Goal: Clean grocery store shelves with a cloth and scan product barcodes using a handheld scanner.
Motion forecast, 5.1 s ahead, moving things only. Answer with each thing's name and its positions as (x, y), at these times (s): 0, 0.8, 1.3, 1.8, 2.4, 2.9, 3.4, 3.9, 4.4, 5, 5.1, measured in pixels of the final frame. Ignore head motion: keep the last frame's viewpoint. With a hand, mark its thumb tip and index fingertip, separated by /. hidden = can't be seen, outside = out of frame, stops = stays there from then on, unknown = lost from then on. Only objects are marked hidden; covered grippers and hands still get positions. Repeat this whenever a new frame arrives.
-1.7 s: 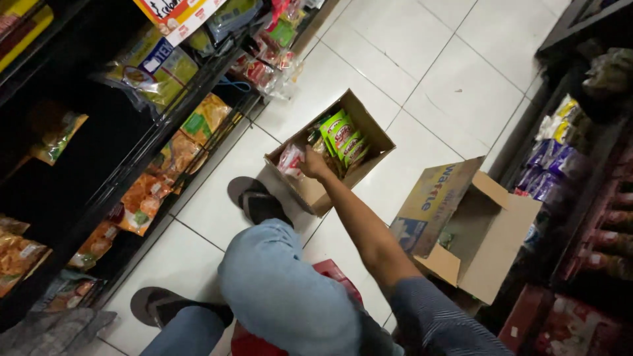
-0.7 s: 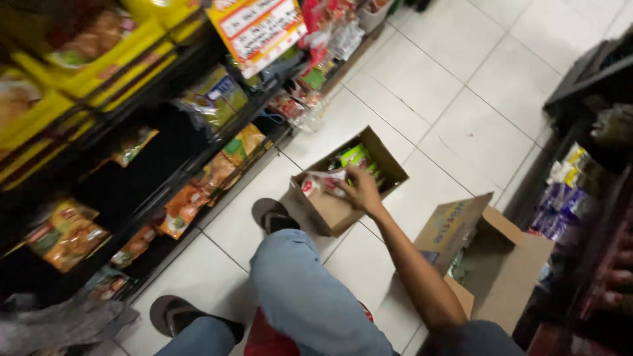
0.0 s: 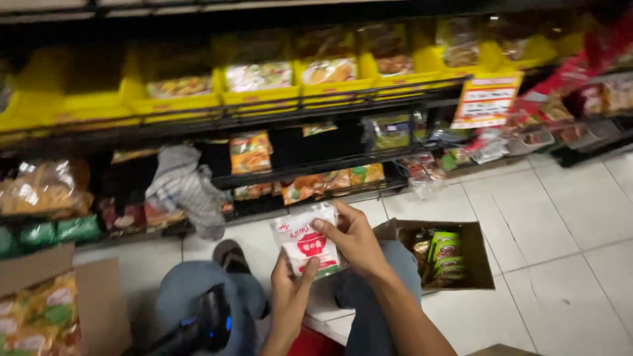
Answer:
white and red Ajinomoto packet: (309, 242) (278, 252) (275, 251) (273, 253) (301, 248) (274, 246) (290, 234) (299, 245) (284, 243) (309, 256) (309, 256)
left hand: (313, 260)/(301, 240) (274, 265)/(283, 258) (271, 264)/(282, 257) (269, 263)/(279, 255) (282, 262)/(295, 257) (248, 260)/(269, 246) (280, 262)/(288, 243) (292, 264)/(298, 250) (257, 259)/(278, 245) (279, 261)/(304, 253) (279, 261)/(301, 249)
right hand: (317, 225)/(315, 218) (305, 252)/(307, 248) (302, 257)/(304, 247) (307, 248)/(310, 250) (322, 228)/(325, 243) (309, 246)/(315, 256) (291, 275)/(294, 269) (320, 228)/(324, 238) (311, 240)/(320, 255) (321, 220)/(324, 232) (322, 219)/(323, 231)

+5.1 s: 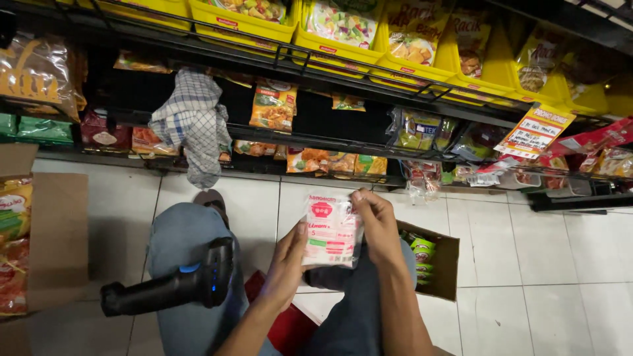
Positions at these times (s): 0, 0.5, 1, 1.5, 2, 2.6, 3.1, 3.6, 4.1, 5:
white and red Ajinomoto packet: (330, 229) (327, 222) (324, 224) (323, 209) (301, 158) (287, 159) (280, 159) (281, 157) (277, 156) (289, 154)
black handheld barcode scanner: (182, 285) (182, 285) (182, 276) (222, 271) (328, 214) (381, 235) (342, 227) (342, 227) (352, 208) (374, 98)
left hand: (301, 226)/(319, 220) (299, 222)/(316, 214) (295, 225)/(314, 216) (293, 210)/(315, 206) (271, 164)/(290, 162) (252, 159)/(281, 154) (243, 161)/(268, 153) (245, 161)/(271, 153) (241, 160)/(269, 148) (279, 170)/(284, 156)
right hand: (354, 196)/(350, 209) (352, 190)/(356, 186) (149, 306)/(138, 280) (257, 321)/(222, 298) (342, 264)/(341, 261) (361, 268)/(359, 234) (332, 247)/(335, 236) (330, 247)/(332, 242) (346, 228)/(352, 216) (350, 112)/(370, 104)

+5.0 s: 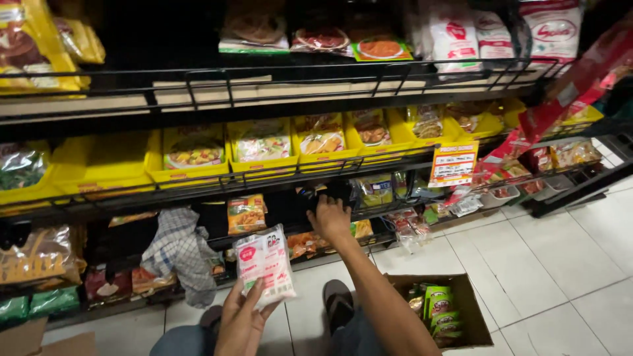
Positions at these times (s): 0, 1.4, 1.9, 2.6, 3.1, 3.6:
white and red Ajinomoto packet: (264, 266) (381, 176) (491, 9) (487, 37) (497, 43) (489, 49)
left hand: (259, 283)/(262, 269) (374, 193)/(368, 169) (487, 2)/(472, 14) (488, 21)/(472, 20) (481, 40)/(474, 44) (470, 47)/(460, 52)
right hand: (310, 212)/(324, 200) (381, 217)/(366, 220) (344, 213)/(336, 221) (334, 212)/(326, 223) (336, 216)/(329, 226) (339, 221)/(332, 233)

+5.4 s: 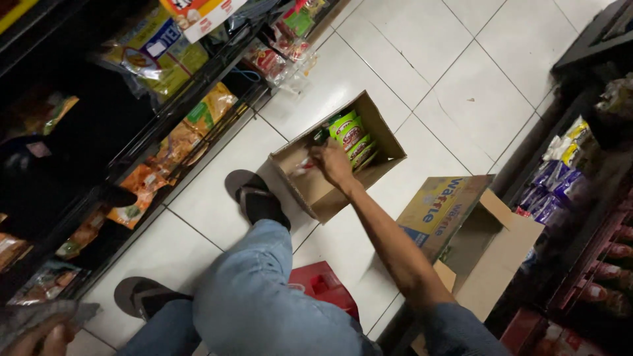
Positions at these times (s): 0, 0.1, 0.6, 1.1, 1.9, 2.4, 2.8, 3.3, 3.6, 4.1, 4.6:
white and red Ajinomoto packet: (306, 165) (311, 165) (149, 266) outside outside outside outside outside outside outside outside
black handheld barcode scanner: (49, 170) (49, 170) (49, 170) (49, 170) (49, 170) (49, 170) (49, 170) (18, 150) (10, 252) (98, 304) (103, 302)
left hand: (40, 317)/(39, 312) (68, 318)/(69, 314) (85, 307)/(76, 269) (30, 343)/(39, 303) outside/(7, 325) outside/(10, 338) outside/(5, 323) outside outside outside outside
right hand: (311, 160)/(310, 153) (319, 160)/(318, 152) (164, 236)/(153, 226) outside (17, 347)/outside (9, 287)/(24, 277) outside/(18, 214) (35, 173)/(44, 141) (42, 294)/(62, 270) (104, 333)/(117, 327) (108, 333)/(120, 326)

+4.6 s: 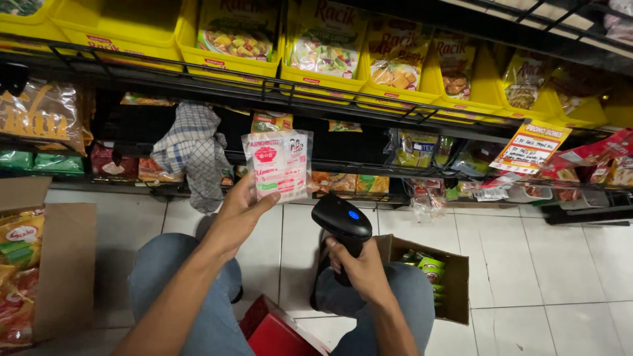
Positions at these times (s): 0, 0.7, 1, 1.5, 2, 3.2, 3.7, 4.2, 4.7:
white and red Ajinomoto packet: (279, 166) (282, 172) (289, 174) (318, 192) outside outside outside stops
black handheld barcode scanner: (343, 227) (352, 138) (353, 127) hidden hidden hidden hidden hidden hidden
left hand: (279, 196)/(279, 170) (272, 182)/(278, 172) (271, 174)/(283, 172) (301, 198)/(321, 201) (593, 163)/(559, 156) outside outside outside outside
right hand: (329, 243)/(332, 246) (339, 145)/(354, 145) (333, 139)/(349, 136) (333, 206)/(332, 177) outside outside outside outside outside

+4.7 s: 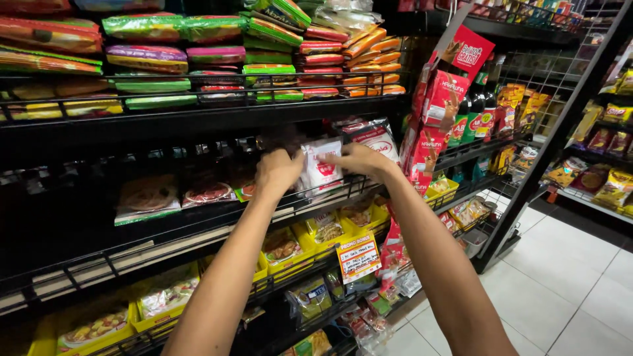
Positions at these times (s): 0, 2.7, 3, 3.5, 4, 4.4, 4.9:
black handheld barcode scanner: hidden hidden hidden hidden (235, 335) (235, 335) (252, 331)
left hand: (306, 155)/(288, 164) outside outside outside outside outside outside
right hand: (321, 163)/(333, 167) outside outside outside outside (238, 355)/outside (250, 341)/(264, 333)

